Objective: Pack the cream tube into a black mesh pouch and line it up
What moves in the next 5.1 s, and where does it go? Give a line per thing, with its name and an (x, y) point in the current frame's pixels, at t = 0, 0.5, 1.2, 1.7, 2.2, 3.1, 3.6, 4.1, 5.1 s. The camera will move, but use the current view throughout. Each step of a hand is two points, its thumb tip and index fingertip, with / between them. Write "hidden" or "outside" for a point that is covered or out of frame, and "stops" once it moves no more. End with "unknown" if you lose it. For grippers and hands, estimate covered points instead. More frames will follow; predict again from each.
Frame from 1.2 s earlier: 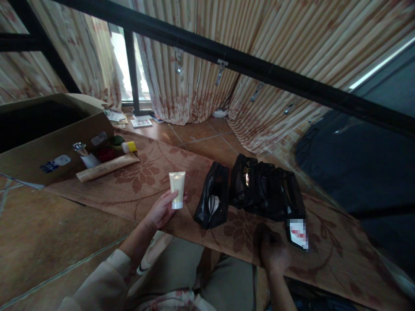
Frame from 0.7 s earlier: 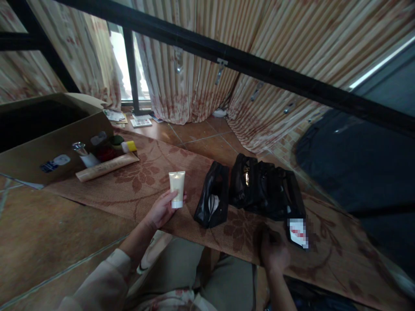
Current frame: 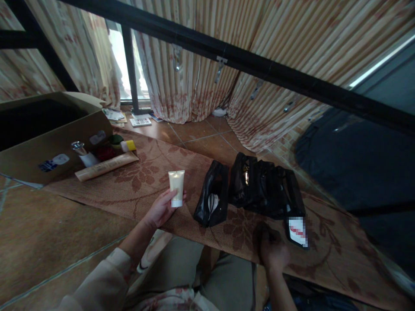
left hand: (178, 192)/(182, 189) (175, 188)/(182, 188) (171, 186)/(182, 186) (171, 187)/(182, 187) (172, 188)/(183, 186) (173, 187)/(183, 186) (175, 187)/(184, 186) (178, 192)/(183, 189) (184, 200)/(186, 191)

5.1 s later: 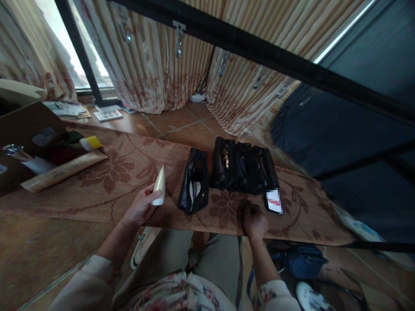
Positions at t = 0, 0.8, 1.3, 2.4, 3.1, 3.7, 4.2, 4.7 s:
left hand: (163, 193)/(165, 184) (158, 186)/(163, 183) (148, 181)/(159, 181) (205, 172)/(200, 164) (190, 215)/(185, 186) (186, 214)/(186, 193) (183, 211)/(182, 200) (183, 211)/(180, 206)
right hand: (249, 206)/(249, 207) (249, 206)/(249, 207) (248, 206)/(248, 207) (249, 206)/(248, 207) (248, 205)/(247, 205) (194, 222)/(192, 218) (191, 218)/(193, 214) (187, 218)/(185, 224)

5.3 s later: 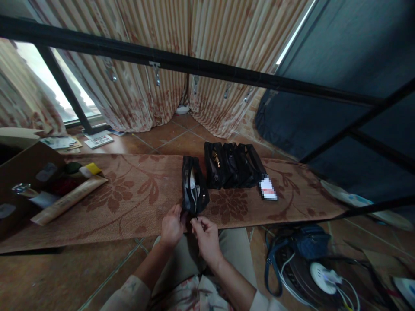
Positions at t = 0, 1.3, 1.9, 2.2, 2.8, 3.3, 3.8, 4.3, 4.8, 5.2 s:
black mesh pouch: (194, 187) (194, 185) (192, 187) (192, 184) (191, 176) (194, 167) (196, 164) stops
left hand: (185, 212)/(185, 213) (184, 212)/(185, 213) (192, 214)/(182, 193) unknown
right hand: (193, 220)/(193, 231) (197, 199)/(195, 208) (214, 207)/(210, 215) (207, 213)/(204, 211) (203, 204)/(200, 199) (232, 200)/(228, 198) (232, 200)/(228, 198) (226, 198)/(222, 196) (219, 190)/(216, 190) (219, 191)/(217, 191)

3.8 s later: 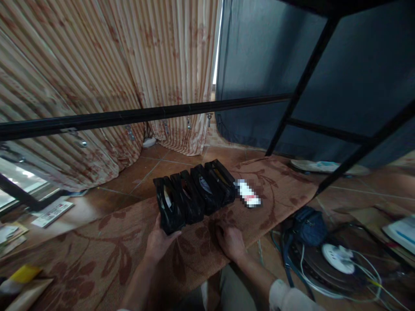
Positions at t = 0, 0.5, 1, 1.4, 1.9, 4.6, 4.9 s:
black mesh pouch: hidden hidden hidden hidden hidden outside (100, 292)
left hand: (177, 230)/(161, 211) (173, 234)/(167, 226) (172, 234)/(167, 225) (172, 235)/(165, 221) (175, 234)/(166, 215) outside outside
right hand: (219, 229)/(215, 228) (212, 229)/(209, 228) (203, 223)/(201, 223) (204, 223)/(202, 223) (204, 224)/(203, 223) (192, 257)/(189, 256) outside/(152, 301)

